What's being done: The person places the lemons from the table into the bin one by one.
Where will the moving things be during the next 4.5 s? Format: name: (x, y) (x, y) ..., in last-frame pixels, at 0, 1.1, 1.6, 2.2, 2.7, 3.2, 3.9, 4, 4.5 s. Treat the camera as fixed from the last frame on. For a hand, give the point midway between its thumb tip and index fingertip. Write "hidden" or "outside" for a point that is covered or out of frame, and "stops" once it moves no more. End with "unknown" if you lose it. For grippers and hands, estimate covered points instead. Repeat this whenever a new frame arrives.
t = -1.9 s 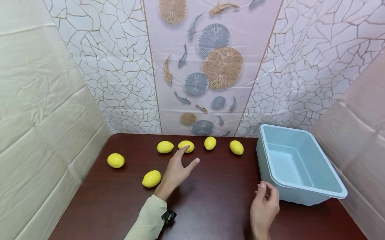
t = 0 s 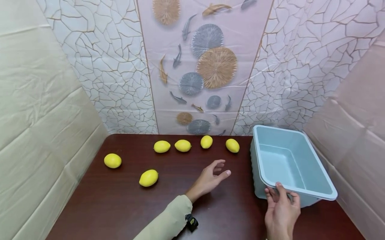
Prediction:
light blue plastic bin: (288, 167) (284, 176) (280, 180) (278, 185) stops
left hand: (231, 165) (249, 156) (254, 147) (254, 138) (257, 137) (251, 138) (253, 138) (251, 139) (247, 139)
right hand: (283, 183) (276, 196) (269, 201) (266, 208) (265, 213) (262, 213) (267, 215) unknown

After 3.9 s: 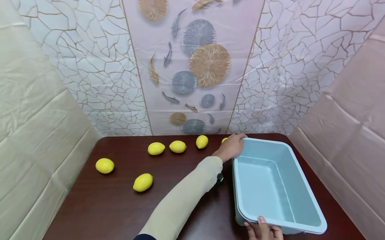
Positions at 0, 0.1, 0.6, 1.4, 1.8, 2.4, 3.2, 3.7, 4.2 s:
light blue plastic bin: (274, 185) (274, 185) (273, 184) (268, 180) (263, 179) (252, 173) (240, 169) (233, 169) (227, 169)
left hand: (248, 137) (247, 138) (243, 138) (228, 142) (221, 144) (211, 151) (201, 164) (195, 174) (191, 174)

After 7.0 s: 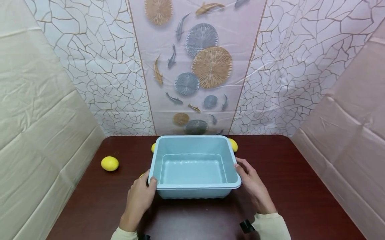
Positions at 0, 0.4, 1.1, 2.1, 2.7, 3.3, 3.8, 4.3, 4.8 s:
left hand: (158, 172) (158, 172) (157, 171) (157, 170) (157, 172) (149, 169) (143, 162) (128, 156) (122, 158)
right hand: (237, 160) (236, 150) (231, 138) (229, 137) stops

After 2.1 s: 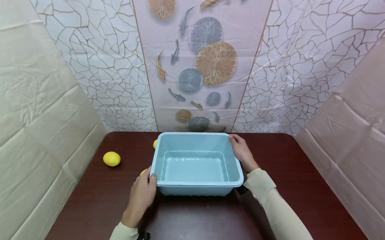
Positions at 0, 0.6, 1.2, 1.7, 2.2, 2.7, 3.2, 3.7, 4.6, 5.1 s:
yellow lemon: (112, 159) (112, 159) (112, 159) (112, 159) (112, 159) (114, 157) (116, 158) (116, 159) (121, 157) (122, 153)
left hand: (158, 168) (159, 169) (151, 166) (144, 159) (129, 152) (124, 154) (126, 156) (126, 159) (130, 155) (131, 150)

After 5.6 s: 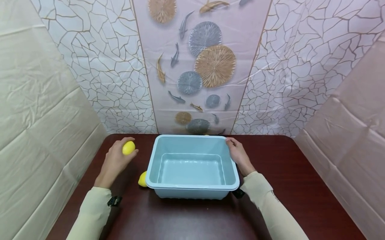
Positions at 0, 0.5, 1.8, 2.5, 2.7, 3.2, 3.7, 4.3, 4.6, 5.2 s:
yellow lemon: (128, 148) (134, 144) (150, 144) (159, 147) (160, 149) (165, 153) (167, 153) (211, 167) stops
left hand: (139, 144) (142, 141) (160, 142) (169, 145) (171, 147) (176, 151) (177, 153) (177, 152) (176, 151) (166, 148)

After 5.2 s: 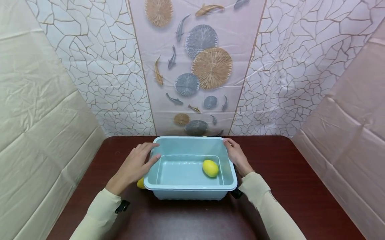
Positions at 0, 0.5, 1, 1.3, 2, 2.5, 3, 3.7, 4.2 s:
left hand: (164, 149) (153, 152) (152, 164) (155, 173) (156, 181) (155, 183) (155, 182) (155, 174) (155, 173)

